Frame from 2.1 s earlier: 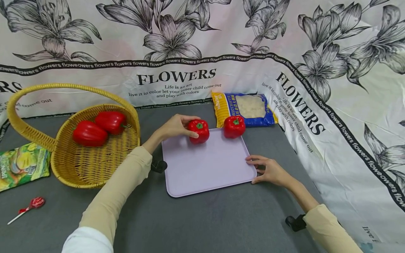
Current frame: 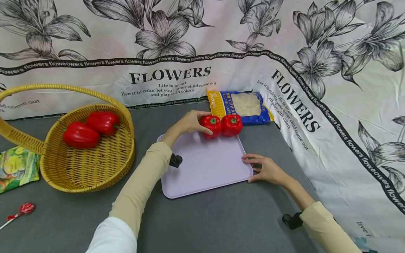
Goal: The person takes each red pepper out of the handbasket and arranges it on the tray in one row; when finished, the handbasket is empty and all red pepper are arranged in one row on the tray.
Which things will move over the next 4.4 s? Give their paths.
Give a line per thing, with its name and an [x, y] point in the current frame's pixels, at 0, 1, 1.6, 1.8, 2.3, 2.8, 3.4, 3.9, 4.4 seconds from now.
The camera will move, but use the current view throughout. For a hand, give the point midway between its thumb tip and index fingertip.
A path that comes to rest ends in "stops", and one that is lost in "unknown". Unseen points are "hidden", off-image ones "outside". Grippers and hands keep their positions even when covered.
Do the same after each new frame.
left hand: [215, 122] [215, 124] [205, 115] [202, 117] [184, 125] [166, 133] [134, 137] [113, 129] [110, 122]

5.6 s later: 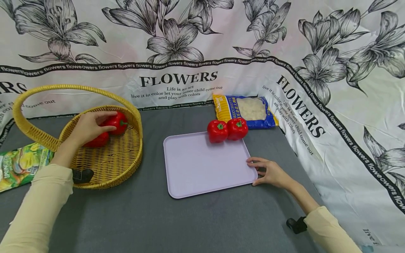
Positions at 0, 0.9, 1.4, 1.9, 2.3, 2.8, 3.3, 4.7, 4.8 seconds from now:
red bell pepper: [116, 124] [121, 125] [122, 133] [123, 134] [122, 134] [124, 135] [125, 138] [116, 139] [115, 138]
left hand: [121, 122] [126, 121] [127, 120] [124, 121] [122, 122] [128, 127] [133, 129] [121, 134] [121, 133]

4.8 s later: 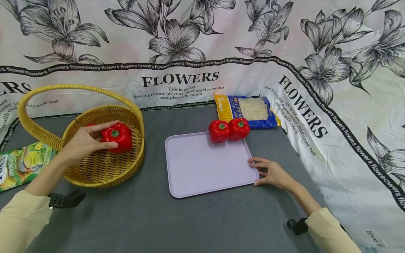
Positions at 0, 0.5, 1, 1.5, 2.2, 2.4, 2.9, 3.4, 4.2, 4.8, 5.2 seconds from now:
red bell pepper: [117, 138] [118, 139] [127, 141] [139, 142] [163, 139] [168, 139] [179, 139] [190, 139] [194, 135] [198, 133] [200, 132]
left hand: [123, 133] [124, 133] [131, 136] [145, 136] [167, 134] [172, 134] [186, 134] [196, 135] [201, 131] [204, 129] [206, 129]

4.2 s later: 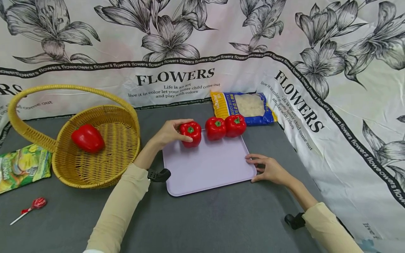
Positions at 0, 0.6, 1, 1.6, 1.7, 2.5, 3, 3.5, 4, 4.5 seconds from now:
left hand: [196, 129] [200, 127] [202, 126] [200, 127] [200, 127] [197, 128] [194, 126] [186, 127] [175, 133] [147, 134]

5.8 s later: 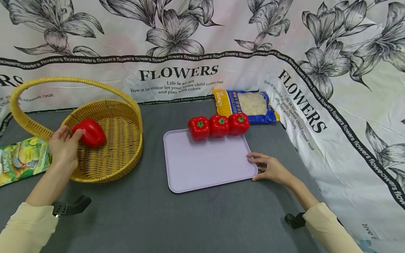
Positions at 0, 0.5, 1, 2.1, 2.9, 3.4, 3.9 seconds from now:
red bell pepper: [90, 133] [102, 135] hidden [122, 144] [120, 145] [117, 141] [114, 140]
left hand: [81, 126] [98, 130] unknown

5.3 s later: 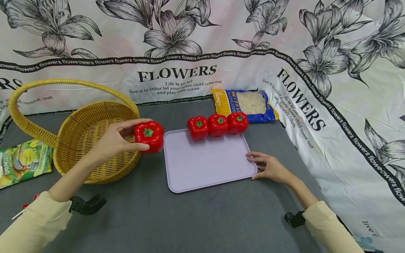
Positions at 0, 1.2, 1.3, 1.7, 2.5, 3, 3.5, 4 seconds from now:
red bell pepper: [149, 137] [174, 135] [175, 135] [175, 132] stops
left hand: [154, 133] [180, 131] [180, 130] [180, 129] stops

